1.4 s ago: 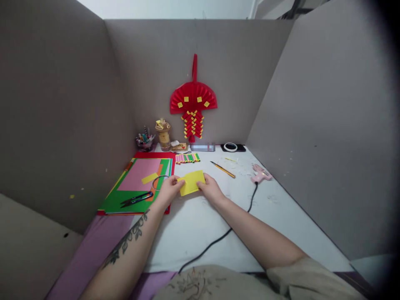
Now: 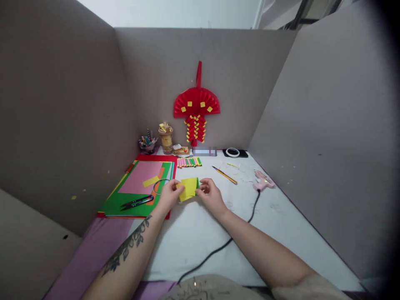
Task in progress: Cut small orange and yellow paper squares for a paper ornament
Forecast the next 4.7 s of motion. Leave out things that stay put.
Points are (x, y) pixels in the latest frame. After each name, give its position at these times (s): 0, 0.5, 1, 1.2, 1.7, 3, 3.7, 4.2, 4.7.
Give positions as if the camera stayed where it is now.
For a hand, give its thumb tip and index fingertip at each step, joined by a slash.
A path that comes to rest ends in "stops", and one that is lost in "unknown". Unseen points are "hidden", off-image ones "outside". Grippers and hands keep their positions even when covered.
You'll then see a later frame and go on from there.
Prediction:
yellow paper square: (188, 188) (194, 193) (197, 184) (204, 184) (206, 175) (230, 161) (176, 176) hidden hidden
small green paper piece: (198, 183) (197, 188) (196, 194) (195, 194) (153, 167) (150, 176) (148, 174) (148, 174) (153, 179)
left hand: (184, 186)/(181, 186) (189, 189)/(186, 187) (188, 186)/(187, 186) (192, 191)/(189, 186) (146, 168)/(146, 161) (157, 184)/(155, 187) (170, 183)/(169, 171) unknown
right hand: (198, 189)/(201, 182) (200, 192)/(197, 181) (204, 185)/(202, 184) (203, 184)/(202, 184) (208, 180)/(210, 182) (233, 168)/(241, 162) (196, 190)/(198, 179) (195, 194)/(195, 183) (198, 193)/(197, 183)

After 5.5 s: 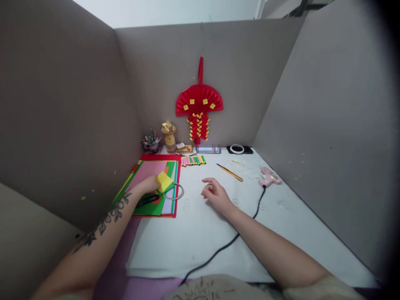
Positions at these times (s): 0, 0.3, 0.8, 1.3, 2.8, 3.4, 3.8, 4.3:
yellow paper square: (164, 182) (165, 181) (162, 170) (203, 186) (202, 187) (209, 167) (198, 155) (186, 146)
left hand: (159, 185)/(159, 182) (158, 181)/(158, 176) (159, 172)/(160, 164) (193, 192)/(195, 183) (195, 193)/(191, 198) (190, 190)/(190, 194) (173, 185)/(174, 185) (154, 186)/(152, 182)
right hand: (204, 189)/(203, 182) (205, 188)/(204, 181) (203, 188)/(203, 180) (208, 188)/(206, 185) (208, 187)/(211, 188) (216, 169)/(218, 169) (204, 156)/(206, 156) (188, 146)/(191, 145)

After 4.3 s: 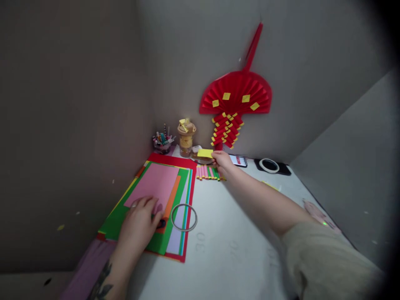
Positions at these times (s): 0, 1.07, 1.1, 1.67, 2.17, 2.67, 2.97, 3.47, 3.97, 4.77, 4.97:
yellow paper square: (206, 153) (141, 189) stops
orange paper sheet: (173, 194) (173, 194) (173, 194) (173, 194) (168, 194) (172, 176) (206, 171) (224, 209) (211, 193) (113, 193) (114, 193)
pink paper sheet: (155, 185) (155, 182) (154, 183) (149, 187) (148, 189) (142, 191) (154, 204) stops
thin metal ring: (184, 217) (184, 217) (184, 217) (184, 217) (184, 217) (184, 217) (184, 217) hidden hidden (182, 226) (173, 215)
left hand: (161, 209)/(159, 201) (151, 201)/(154, 203) (151, 201)/(154, 203) (153, 203)/(155, 202) (155, 203)/(156, 202) (157, 210)/(158, 199) (164, 204)/(162, 198) (222, 223)/(219, 207) (205, 209)/(204, 197) (139, 189)/(138, 188) (142, 183)/(144, 183)
right hand: (209, 155)/(212, 153) (176, 183)/(176, 187) (176, 183)/(176, 186) unknown

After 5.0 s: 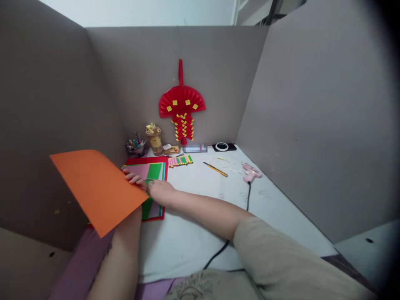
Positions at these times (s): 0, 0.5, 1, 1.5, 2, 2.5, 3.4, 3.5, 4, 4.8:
orange paper sheet: (99, 187) (150, 176) (191, 210) (188, 197) (195, 176) (193, 172) stops
thin metal ring: (149, 187) (139, 189) stops
left hand: (121, 174)/(123, 171) (153, 173)/(157, 174) (183, 203)/(186, 197) (184, 195)/(186, 192) (166, 176)/(173, 175) (177, 179)/(176, 181) (174, 179)/(165, 178) stops
right hand: (149, 190)/(148, 190) (192, 181)/(194, 170) (208, 192)/(206, 193) (207, 182)/(207, 186) (217, 169)/(219, 175) (216, 171)/(216, 173) (217, 172)/(223, 170) stops

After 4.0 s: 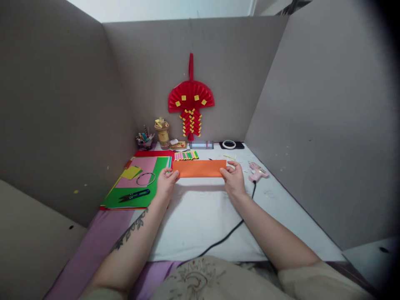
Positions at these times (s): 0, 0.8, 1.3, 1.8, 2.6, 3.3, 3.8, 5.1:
orange paper sheet: (199, 168) (199, 168) (198, 169) (198, 168) (198, 168) (197, 173) (194, 178) (196, 178)
left hand: (178, 172)/(171, 171) (179, 171)/(171, 171) (179, 172)/(171, 171) (179, 172)/(171, 171) (179, 172)/(171, 172) (180, 181)/(176, 180) (175, 184)/(174, 183) (179, 184)/(182, 181)
right hand: (221, 169)/(229, 163) (221, 168)/(227, 166) (221, 168)/(226, 166) (221, 168)/(226, 166) (222, 168)/(225, 165) (218, 170)/(220, 167) (214, 175)/(212, 173) (197, 193)/(198, 183)

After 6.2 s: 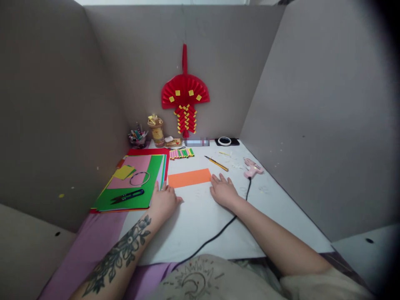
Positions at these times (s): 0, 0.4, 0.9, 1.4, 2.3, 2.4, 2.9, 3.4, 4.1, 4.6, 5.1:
orange paper sheet: (189, 178) (190, 178) (189, 178) (189, 178) (190, 178) (190, 178) (189, 178) (190, 180) (195, 180) (197, 177) (182, 171)
left hand: (181, 199)/(176, 195) (174, 196)/(173, 193) (171, 195)/(172, 193) (172, 192)/(173, 191) (184, 197)/(190, 180) (184, 196)/(188, 180) (169, 198)/(174, 190) (172, 198)/(176, 192) (178, 197)/(176, 195) (176, 197)/(176, 195) (142, 193)/(144, 185)
right hand: (212, 188)/(210, 178) (186, 199)/(176, 186) (193, 199)/(185, 185) (217, 191)/(209, 179) (193, 197)/(187, 187) (194, 196)/(188, 186) (217, 190)/(212, 186) (215, 188)/(212, 183) (211, 192)/(210, 186) (204, 196)/(199, 186) (196, 191)/(191, 179)

